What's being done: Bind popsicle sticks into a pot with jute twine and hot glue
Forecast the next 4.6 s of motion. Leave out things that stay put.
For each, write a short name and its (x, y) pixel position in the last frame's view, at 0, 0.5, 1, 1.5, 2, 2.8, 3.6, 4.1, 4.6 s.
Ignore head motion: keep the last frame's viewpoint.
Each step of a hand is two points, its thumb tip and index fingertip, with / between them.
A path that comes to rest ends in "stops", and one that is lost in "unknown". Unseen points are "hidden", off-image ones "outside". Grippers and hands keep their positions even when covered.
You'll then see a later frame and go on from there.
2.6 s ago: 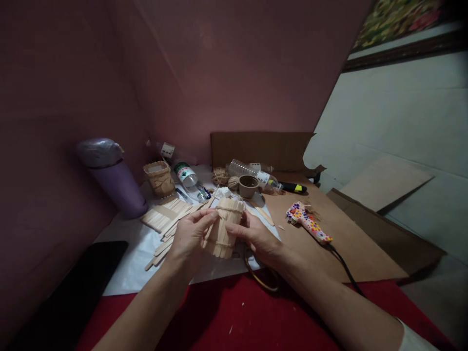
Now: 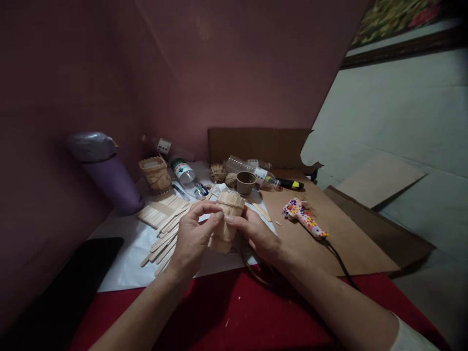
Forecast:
left hand: (223, 211)/(221, 213) (223, 212)/(221, 212) (223, 210)/(216, 205) (223, 211)/(221, 215) (222, 212)/(219, 217) (224, 215)/(219, 217) (224, 214)/(219, 215) (223, 211)/(217, 210) (227, 213)/(218, 199)

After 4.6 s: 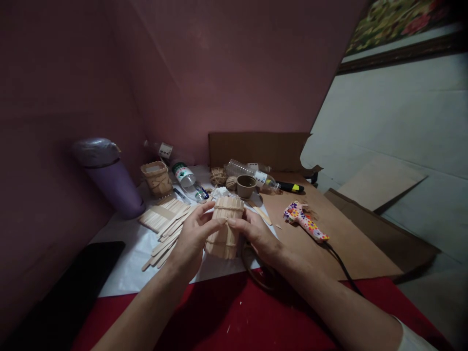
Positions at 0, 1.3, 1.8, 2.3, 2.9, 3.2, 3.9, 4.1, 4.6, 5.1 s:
twine-bound popsicle stick pot: (225, 228) (225, 224) (226, 224) (225, 221) (221, 217) (220, 218) (228, 226) stops
floral hot glue gun: (303, 219) (303, 219) (303, 219) (303, 219) (297, 214) (323, 202) (286, 229) (282, 226) (275, 223) (274, 223)
left hand: (228, 216)/(218, 203) (225, 211)/(218, 202) (229, 213)/(223, 202) (230, 212)/(223, 200) (220, 209)/(223, 202) (220, 207)/(223, 200) (233, 215)/(231, 201) (233, 215)/(231, 202) (236, 215)/(233, 203) (236, 217)/(232, 203)
right hand: (227, 219)/(222, 207) (226, 222)/(222, 205) (227, 219)/(223, 205) (225, 217)/(219, 201) (295, 219)/(297, 214) (312, 215)/(320, 226) (274, 251)/(282, 269) (269, 245)/(274, 260) (261, 242)/(267, 255) (260, 241)/(261, 246)

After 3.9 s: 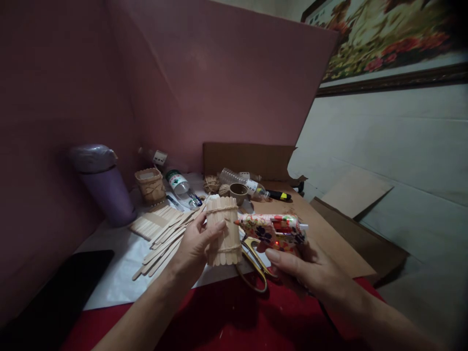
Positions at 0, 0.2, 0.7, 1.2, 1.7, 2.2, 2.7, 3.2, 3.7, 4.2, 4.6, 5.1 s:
floral hot glue gun: (275, 231) (271, 228) (265, 227) (264, 226) (261, 227) (263, 229) (263, 229) (264, 229) (266, 229) (266, 229) (266, 229) (269, 227)
right hand: (265, 250)/(272, 268) (260, 246)/(265, 261) (254, 244)/(259, 257) (253, 243)/(254, 249) (252, 243)/(252, 254) (253, 245)/(261, 261) (254, 245)/(266, 263) (254, 246)/(265, 260) (255, 246)/(269, 262) (255, 245)/(267, 263) (255, 244)/(263, 258) (257, 243)/(265, 256)

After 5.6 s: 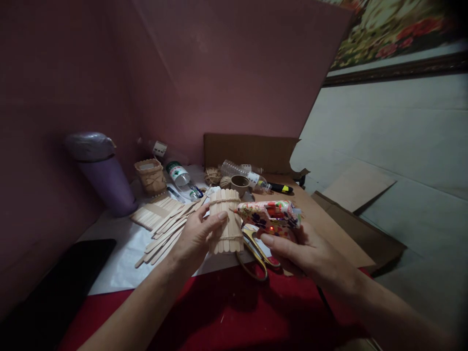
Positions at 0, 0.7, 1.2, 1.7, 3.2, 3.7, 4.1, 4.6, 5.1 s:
floral hot glue gun: (271, 216) (269, 216) (270, 217) (270, 216) (273, 213) (274, 212) (279, 208) (298, 209) (305, 217)
right hand: (258, 234)/(259, 243) (257, 233)/(265, 248) (257, 232)/(258, 243) (257, 233)/(263, 247) (260, 230)/(271, 245) (260, 229)/(285, 256) (269, 224)/(289, 252) (302, 211)/(300, 211) (239, 232)/(231, 203)

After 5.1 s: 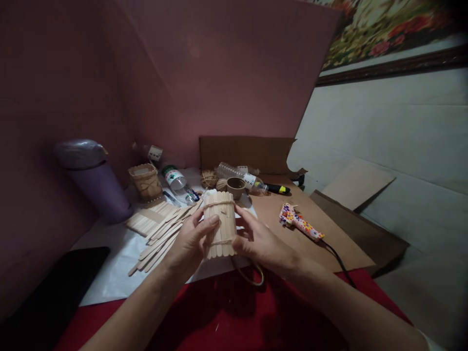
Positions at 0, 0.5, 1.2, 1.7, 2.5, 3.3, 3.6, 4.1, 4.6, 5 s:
twine-bound popsicle stick pot: (219, 224) (218, 214) (215, 222) (216, 222) (219, 222) (217, 223) (217, 224) (215, 223) (217, 225) (219, 224)
left hand: (222, 215)/(221, 203) (216, 211)/(212, 197) (219, 212)/(213, 197) (220, 214)/(212, 196) (221, 214)/(216, 202) (222, 214)/(217, 202) (222, 214)/(216, 203) (217, 211)/(215, 201) (220, 213)/(217, 201) (217, 210)/(219, 197)
right hand: (231, 238)/(225, 207) (212, 232)/(216, 198) (228, 219)/(224, 222) (225, 220)/(222, 223) (231, 216)/(229, 221) (229, 218)/(227, 223) (226, 219)/(225, 224) (225, 215)/(225, 205) (222, 217)/(228, 202) (227, 216)/(227, 202)

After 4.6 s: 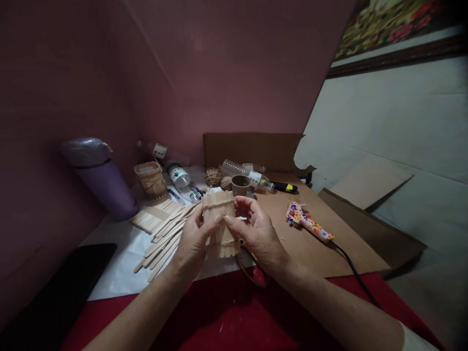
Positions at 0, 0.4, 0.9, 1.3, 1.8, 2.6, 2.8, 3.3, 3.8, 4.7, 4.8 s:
left hand: (224, 212)/(221, 199) (221, 209)/(223, 196) (223, 211)/(227, 199) (226, 212)/(228, 202) (220, 211)/(225, 204) (230, 216)/(230, 209) (229, 215)/(230, 209) (231, 218)/(231, 210) (227, 213)/(227, 208) (226, 216)/(220, 200) (228, 217)/(221, 200)
right hand: (226, 216)/(232, 200) (232, 215)/(232, 201) (231, 214)/(238, 199) (233, 211)/(240, 199) (257, 201)/(261, 207) (246, 224)/(238, 220) (254, 219)/(250, 214) (240, 224)/(236, 222) (261, 209)/(262, 203) (260, 211)/(258, 222) (255, 225)/(255, 221)

